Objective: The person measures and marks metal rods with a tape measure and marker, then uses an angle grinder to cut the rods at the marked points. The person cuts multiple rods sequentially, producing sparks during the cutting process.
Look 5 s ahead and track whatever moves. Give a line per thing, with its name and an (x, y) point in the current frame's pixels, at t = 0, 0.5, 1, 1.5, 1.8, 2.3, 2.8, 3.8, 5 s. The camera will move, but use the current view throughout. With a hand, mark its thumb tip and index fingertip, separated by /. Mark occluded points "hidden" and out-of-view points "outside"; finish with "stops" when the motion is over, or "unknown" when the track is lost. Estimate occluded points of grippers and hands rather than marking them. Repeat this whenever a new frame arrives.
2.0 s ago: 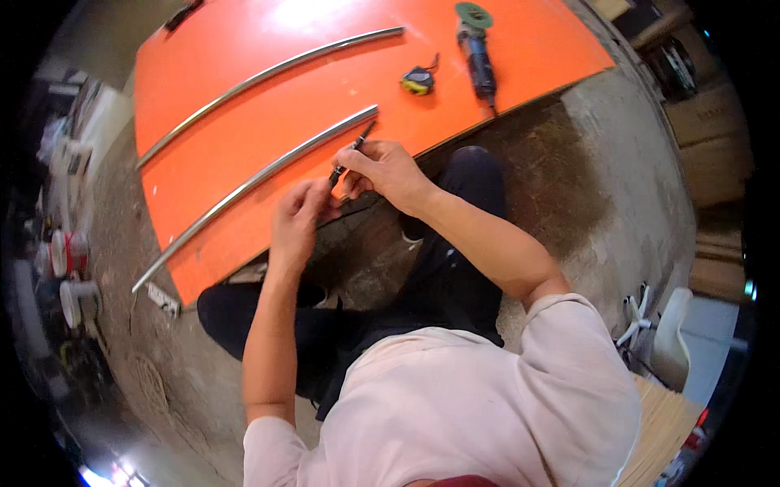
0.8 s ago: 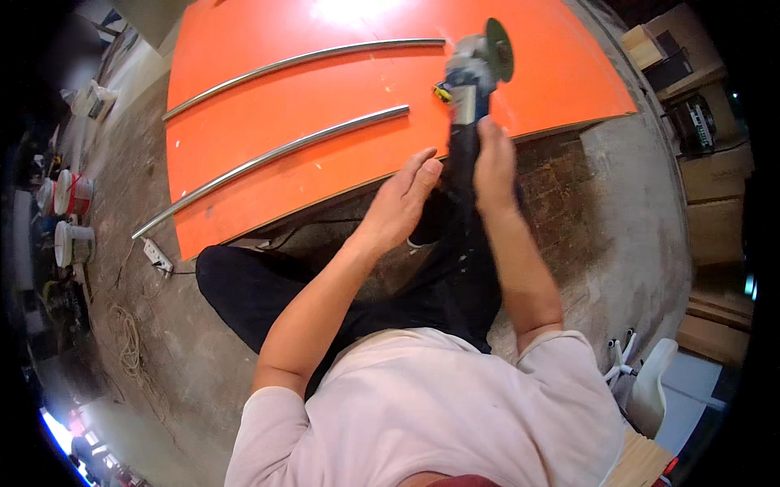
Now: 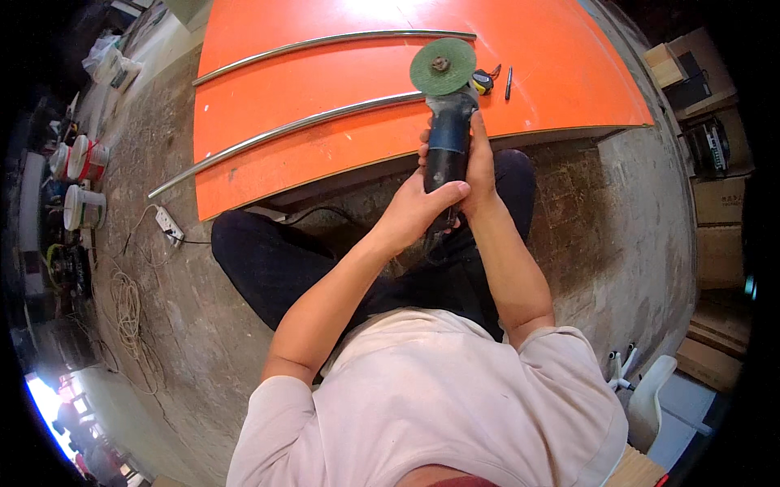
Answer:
blue angle grinder with green disc: (448, 134) (464, 135) (465, 133) (484, 116) (610, 119) (614, 173) (621, 165) (630, 173) (578, 171)
left hand: (464, 185)/(454, 184) (477, 181)/(463, 184) (485, 184)/(470, 172) (180, 217)/(193, 211) (193, 266)/(197, 265) (187, 244)/(180, 241) (193, 261)/(188, 252) (192, 258)/(185, 248) (249, 279)/(236, 274)
right hand: (481, 112)/(432, 118) (493, 114)/(448, 124) (496, 117)/(458, 117) (502, 100)/(474, 96) (603, 107)/(586, 98) (613, 153)/(599, 151) (617, 150)/(598, 147) (628, 149)/(611, 147) (568, 156)/(552, 150)

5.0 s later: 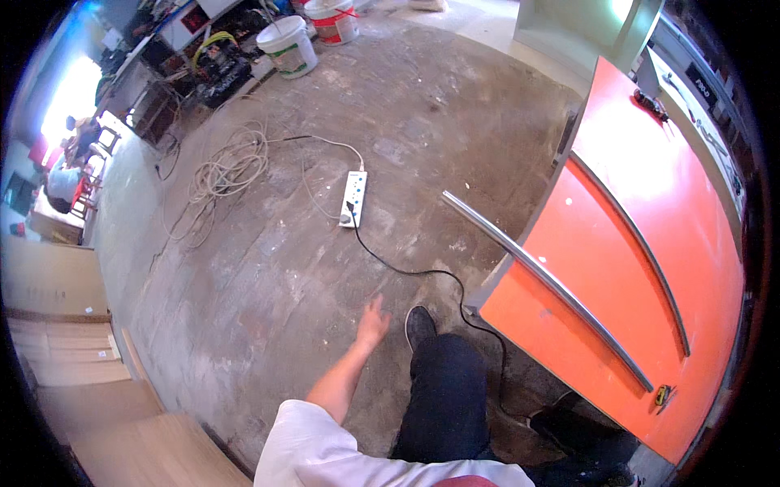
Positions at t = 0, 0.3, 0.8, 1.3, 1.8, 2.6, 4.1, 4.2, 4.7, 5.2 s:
blue angle grinder with green disc: (625, 474) (621, 468) (620, 472) (626, 471) (626, 470) (626, 469) (636, 450) (637, 452) (630, 463) (630, 458)
left hand: (386, 316)/(378, 296) (395, 368)/(392, 356) (392, 356)/(389, 348) (388, 343)/(387, 339) (407, 344)/(407, 338) (540, 410)/(542, 388) outside/(590, 466) (598, 466)/(594, 449) (610, 348)/(614, 336) (601, 351)/(608, 343)
right hand: (633, 467)/(632, 454) (634, 470)/(633, 457) (634, 475)/(633, 464) (640, 472)/(637, 463) (636, 454)/(632, 443) (642, 473)/(640, 457) (642, 452)/(628, 442) (644, 453)/(632, 443) (638, 467)/(633, 448) (638, 460)/(629, 447)

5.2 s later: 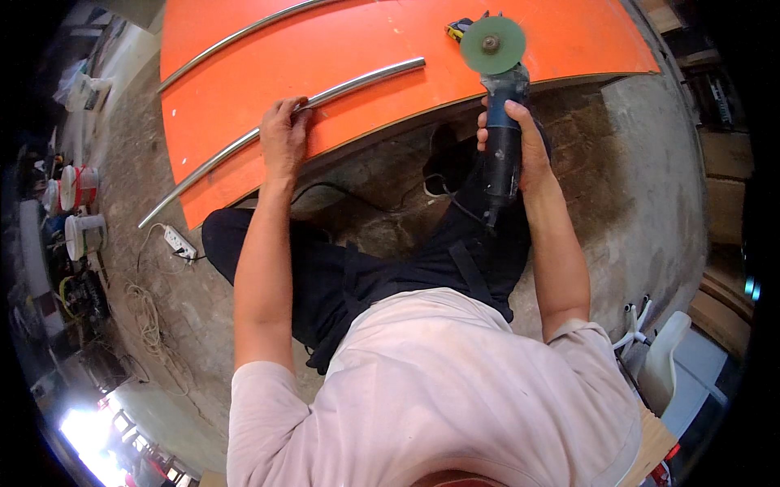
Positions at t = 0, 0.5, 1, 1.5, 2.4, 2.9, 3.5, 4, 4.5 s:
blue angle grinder with green disc: (503, 112) (427, 102) (425, 99) (423, 98) (421, 99) (421, 99) stops
left hand: (305, 111)/(302, 101) (322, 103)/(315, 91) stops
right hand: (510, 102)/(486, 106) (414, 107)/(420, 109) (408, 103)/(417, 105) (405, 105)/(415, 106) (405, 106)/(412, 107) (406, 106)/(414, 107) (405, 107)/(414, 107) (409, 102)/(419, 104) (403, 99)/(413, 104)

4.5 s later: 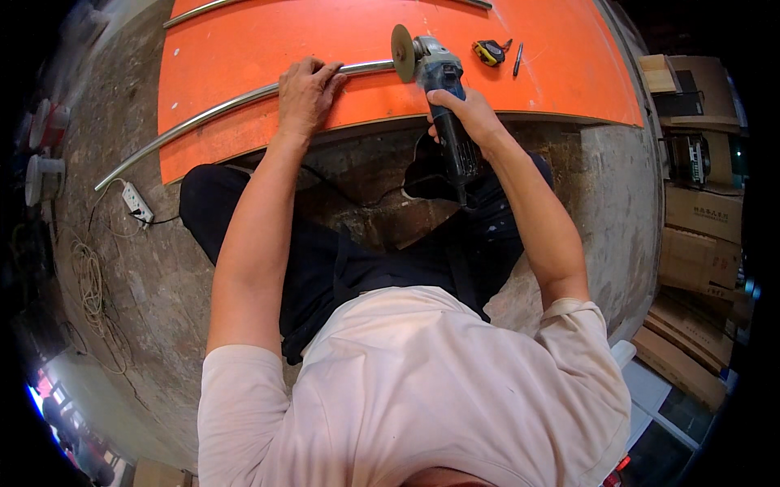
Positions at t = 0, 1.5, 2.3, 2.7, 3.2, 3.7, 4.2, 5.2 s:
blue angle grinder with green disc: (446, 94) (450, 99) (444, 97) (441, 95) (442, 98) (445, 89) (441, 77) (445, 81)
shiny steel tube: (262, 93) (264, 90) (263, 91) (262, 91) (261, 90) (261, 81) (260, 80) (258, 71)
left hand: (344, 77)/(338, 64) (345, 75)/(339, 62) (338, 77)/(330, 66) (340, 77)/(331, 65) (339, 74)/(331, 63) (337, 62)/(330, 53) (337, 64)/(331, 53) (330, 50)/(327, 43)
right hand: (431, 95)/(434, 103) (438, 101)/(440, 112) (428, 96)/(431, 108) (426, 95)/(429, 105) (428, 101)/(430, 112) (430, 86)/(434, 102) (425, 75)/(429, 93) (429, 78)/(433, 95)

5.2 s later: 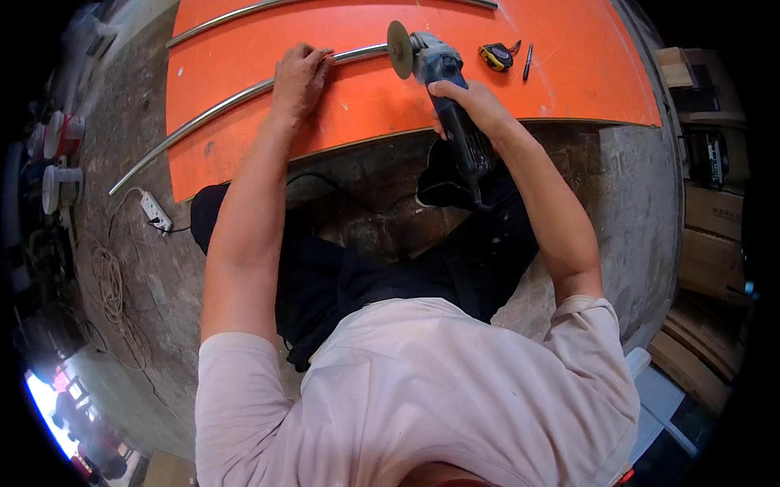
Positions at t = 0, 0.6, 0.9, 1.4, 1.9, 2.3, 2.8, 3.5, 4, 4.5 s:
blue angle grinder with green disc: (448, 89) (437, 72) (438, 72) (442, 79) (433, 62) (432, 61) stops
right hand: (431, 88)/(437, 104) (421, 70)/(429, 87) (419, 70)/(427, 87) (426, 77)/(432, 95) (418, 59)/(426, 79) (416, 56)/(424, 78) (415, 56)/(424, 77) stops

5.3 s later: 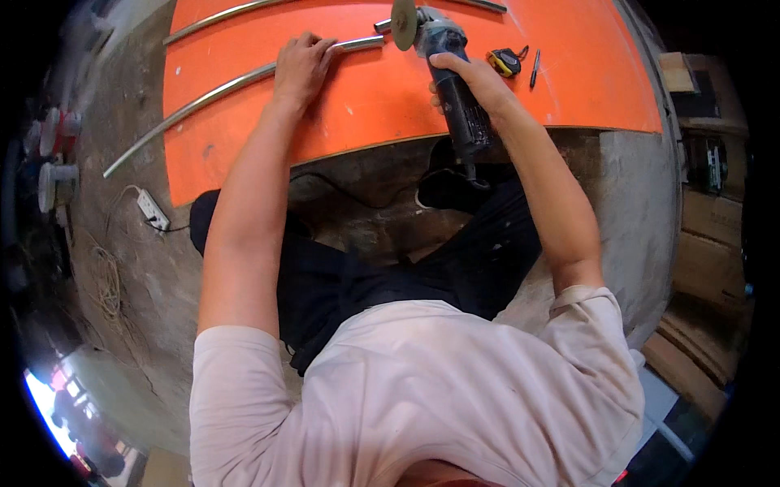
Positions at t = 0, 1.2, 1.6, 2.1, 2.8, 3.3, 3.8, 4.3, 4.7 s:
blue angle grinder with green disc: (447, 61) (431, 109) (435, 83) (507, 111) (496, 124) (448, 132) (434, 113) (428, 79) (517, 77)
shiny steel tube: (262, 72) (245, 89) (245, 67) (225, 93) (227, 108) (237, 112) (234, 96) (236, 66) (245, 55)
left hand: (336, 50)/(331, 42) (315, 52)/(294, 29) (289, 1)/outside (142, 99)/(148, 105) (259, 96)/(269, 76) (282, 104)/(278, 80) (287, 58)/(270, 35) outside (240, 30)/(238, 18)
right hand: (434, 59)/(436, 81) (423, 126)/(448, 106) (428, 96)/(448, 81) (494, 123)/(499, 113) (478, 130)/(484, 120) (433, 150)/(458, 129) (426, 132)/(452, 116) (418, 91)/(443, 77) (507, 74)/(497, 83)

